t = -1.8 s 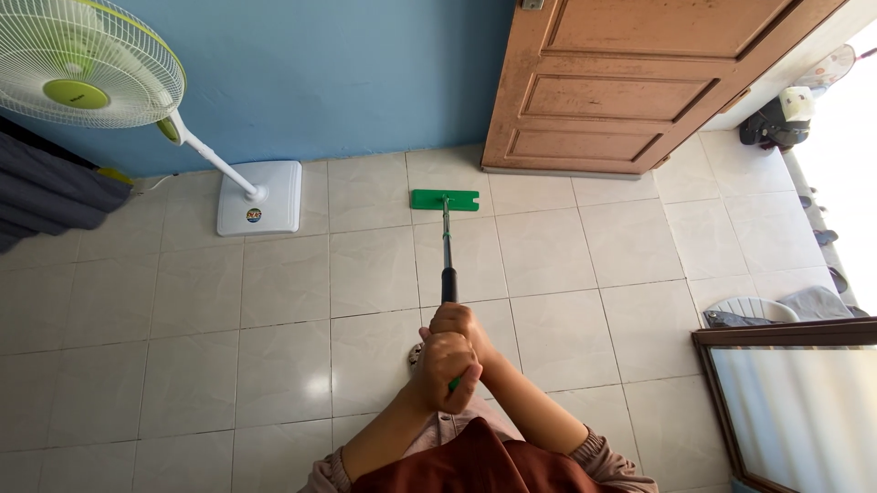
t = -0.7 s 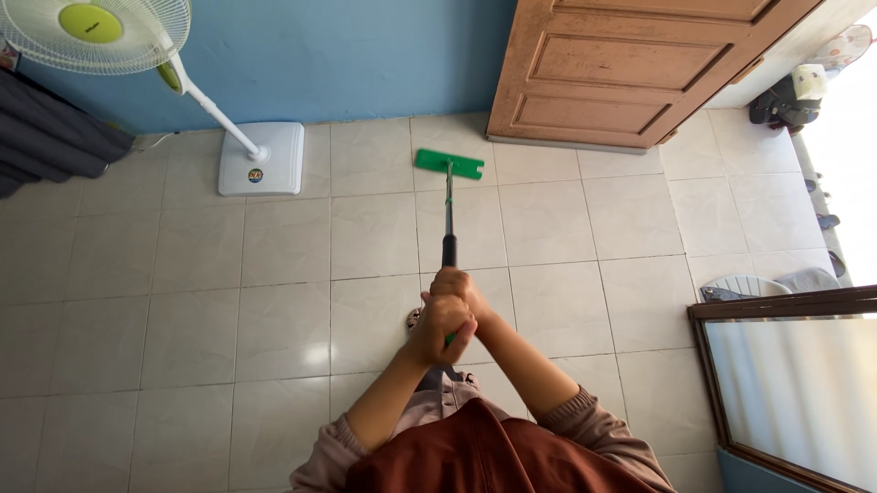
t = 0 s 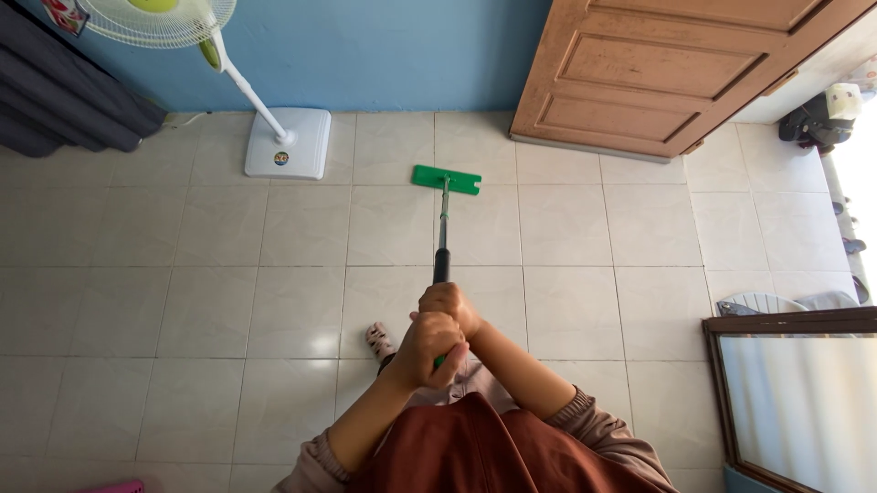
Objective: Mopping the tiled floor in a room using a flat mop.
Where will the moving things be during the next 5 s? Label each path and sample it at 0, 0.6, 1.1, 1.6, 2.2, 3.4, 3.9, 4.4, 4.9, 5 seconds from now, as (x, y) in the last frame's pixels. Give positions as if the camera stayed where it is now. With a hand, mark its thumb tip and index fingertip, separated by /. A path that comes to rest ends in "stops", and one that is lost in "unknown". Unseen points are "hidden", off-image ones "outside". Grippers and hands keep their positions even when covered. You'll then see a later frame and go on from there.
green flat mop with metal handle: (443, 246) (399, 237) (377, 183) (339, 220) (367, 186) (318, 185) (325, 216) (343, 241) (407, 342) (426, 335)
left hand: (464, 346)/(452, 355) (412, 334)/(403, 340) (387, 251)/(383, 265) (332, 326)/(321, 317) (385, 244)/(361, 255) (332, 235)/(316, 252) (336, 271)/(320, 290) (363, 304)/(342, 319) (421, 421)/(404, 433) (446, 414)/(424, 425)
right hand: (412, 314)/(428, 316) (366, 301)/(391, 306) (357, 234)/(369, 243) (318, 298)/(340, 297) (353, 229)/(361, 229) (307, 242)/(315, 238) (312, 272)/(322, 272) (333, 293)/(346, 296) (383, 396)/(397, 388) (402, 384)/(413, 385)

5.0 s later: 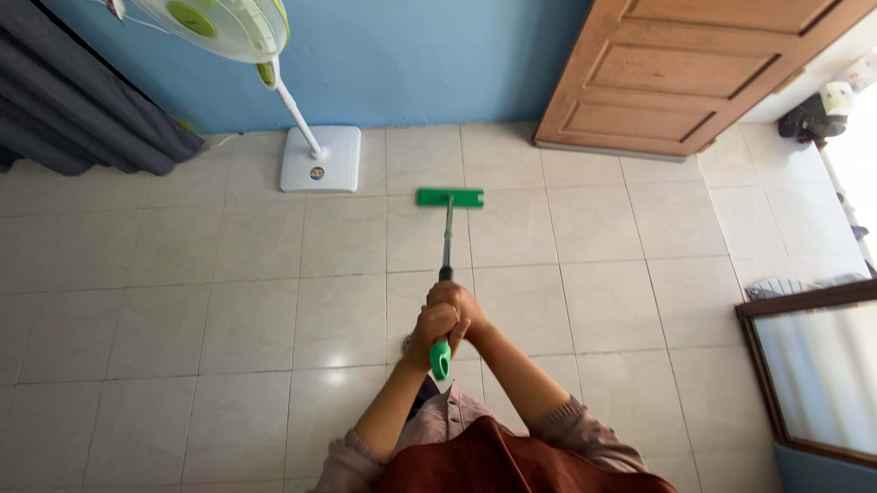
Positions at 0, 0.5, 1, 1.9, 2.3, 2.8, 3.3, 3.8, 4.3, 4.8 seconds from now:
green flat mop with metal handle: (447, 260) (494, 306) (504, 275) (458, 265) (470, 283) (559, 312) (651, 328) (704, 273) (718, 198) (692, 162)
left hand: (468, 318)/(448, 331) (522, 360)/(491, 376) (530, 339)/(508, 348) (450, 335)/(431, 337) (452, 354)/(426, 352) (531, 382)/(505, 372) (653, 393)/(608, 378) (676, 327)/(645, 318) (688, 230)/(660, 227) (652, 175)/(629, 180)
right hand: (425, 309)/(434, 310) (465, 356)/(475, 345) (478, 324)/(485, 317) (424, 300)/(435, 305) (427, 320)/(438, 319) (503, 316)/(514, 333) (589, 329)/(599, 340) (629, 271)/(637, 291) (648, 204)/(653, 215) (612, 168)/(622, 178)

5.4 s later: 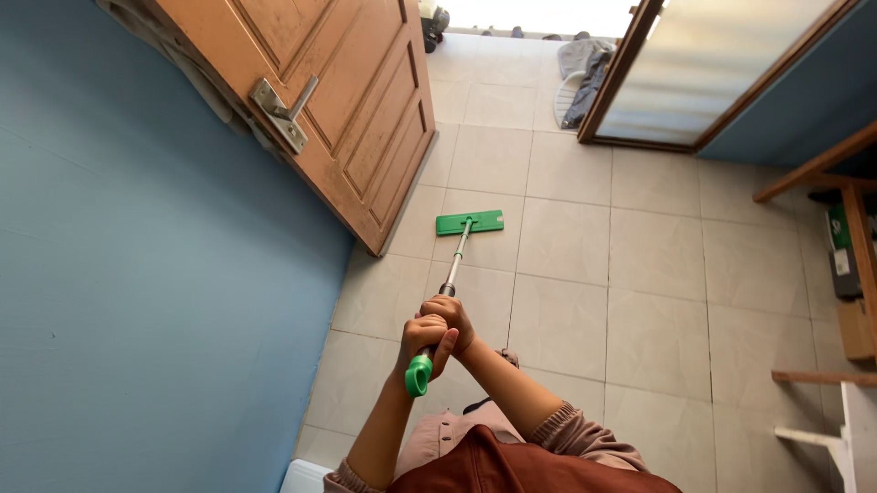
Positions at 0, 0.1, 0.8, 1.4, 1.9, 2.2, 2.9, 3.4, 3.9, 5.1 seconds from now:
green flat mop with metal handle: (451, 277) (448, 298) (454, 324) (464, 278) (491, 244) (501, 209) (560, 111) (590, 100) (598, 118) (570, 140)
left hand: (456, 329)/(439, 347) (457, 350)/(433, 368) (476, 402)/(450, 412) (477, 339)/(456, 350) (511, 289)/(486, 307) (512, 264)/(493, 277) (569, 163)/(550, 175) (602, 134)/(580, 151) (619, 153)/(593, 171) (591, 203)/(571, 209)
right hand: (417, 315)/(433, 321) (414, 326)/(429, 338) (427, 364)/(443, 371) (433, 317)/(447, 321) (458, 274)/(476, 284) (467, 247)/(483, 255) (524, 154)/(537, 159) (548, 141)/(563, 149) (558, 158)/(574, 166) (542, 192)/(553, 193)

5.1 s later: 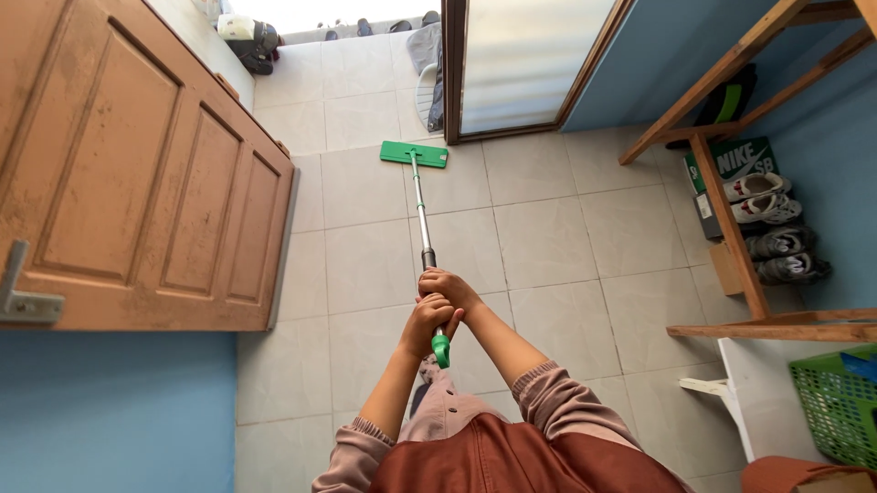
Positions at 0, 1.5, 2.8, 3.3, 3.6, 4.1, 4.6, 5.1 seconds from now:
green flat mop with metal handle: (426, 241) (464, 284) (475, 272) (480, 247) (480, 251) (482, 249) (491, 274) (525, 289)
left hand: (463, 310)/(445, 324) (499, 352)/(481, 368) (511, 330)/(486, 348) (506, 319)/(490, 335) (512, 324)/(494, 341) (518, 331)/(501, 343) (529, 339)/(508, 355) (570, 340)/(540, 350)
right hand: (416, 296)/(428, 294) (448, 336)/(464, 339) (459, 331)/(473, 319) (456, 302)/(474, 305) (462, 307)/(477, 308) (470, 310)/(479, 307) (470, 321)/(485, 321) (527, 327)/(513, 335)

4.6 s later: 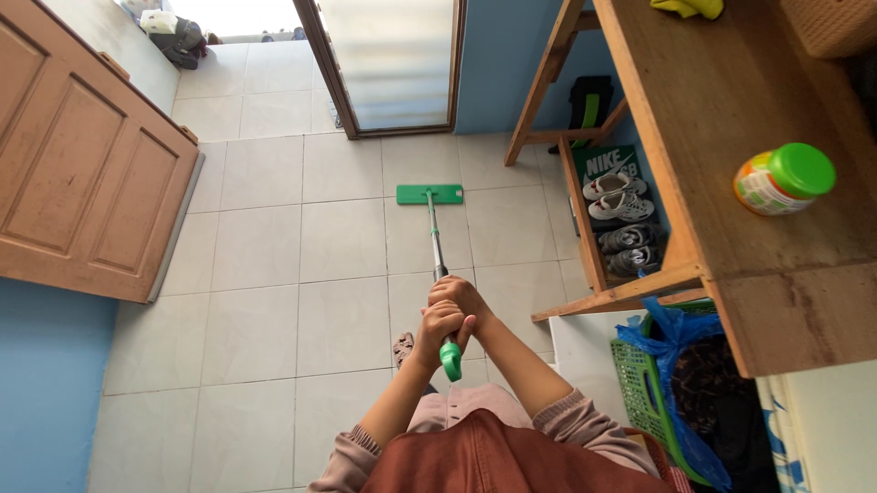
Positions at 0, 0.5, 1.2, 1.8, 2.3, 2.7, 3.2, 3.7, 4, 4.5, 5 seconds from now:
green flat mop with metal handle: (438, 259) (462, 260) (460, 262) (463, 250) (475, 271) (472, 270) (472, 282) (477, 289) (479, 311) (485, 307) (487, 331)
left hand: (474, 316)/(454, 332) (504, 304)/(478, 316) (498, 329)/(479, 343) (495, 313)/(477, 324) (503, 335)/(489, 352) (498, 328)/(483, 345) (501, 352)/(484, 368) (503, 360)/(488, 375) (520, 377)/(499, 396) (510, 367)/(487, 377) (498, 395)/(475, 405)
right hand: (422, 308)/(437, 308) (465, 294)/(453, 306) (445, 309)/(464, 314) (444, 293)/(460, 297) (457, 321)/(475, 324) (451, 315)/(466, 318) (452, 336)/(468, 338) (455, 341)/(469, 344) (456, 357)/(475, 361) (454, 352)/(465, 353) (451, 357)/(467, 366)

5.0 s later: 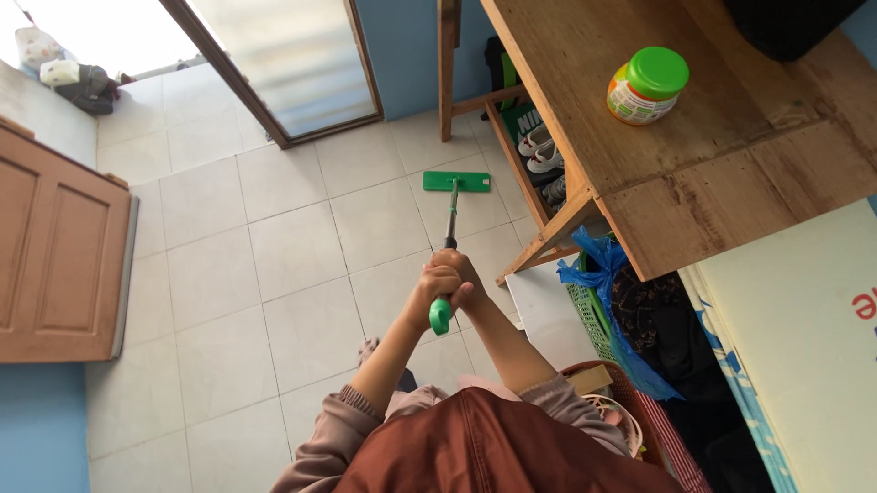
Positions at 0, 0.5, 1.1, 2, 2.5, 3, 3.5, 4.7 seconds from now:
green flat mop with metal handle: (451, 234) (454, 269) (468, 258) (477, 235) (462, 233) (451, 269) (449, 263) (452, 259)
left hand: (470, 285)/(451, 299) (465, 352)/(440, 357) (471, 338)/(452, 339) (471, 318)/(455, 314) (458, 314)/(439, 311) (445, 381)/(416, 363) (444, 331)/(423, 329) (442, 315)/(422, 318)
right hand: (425, 266)/(440, 272) (427, 293)/(442, 306) (437, 288)/(448, 304) (441, 267)/(452, 278) (428, 266)/(438, 277) (416, 306)/(430, 313) (417, 295)/(432, 302) (411, 289)/(425, 293)

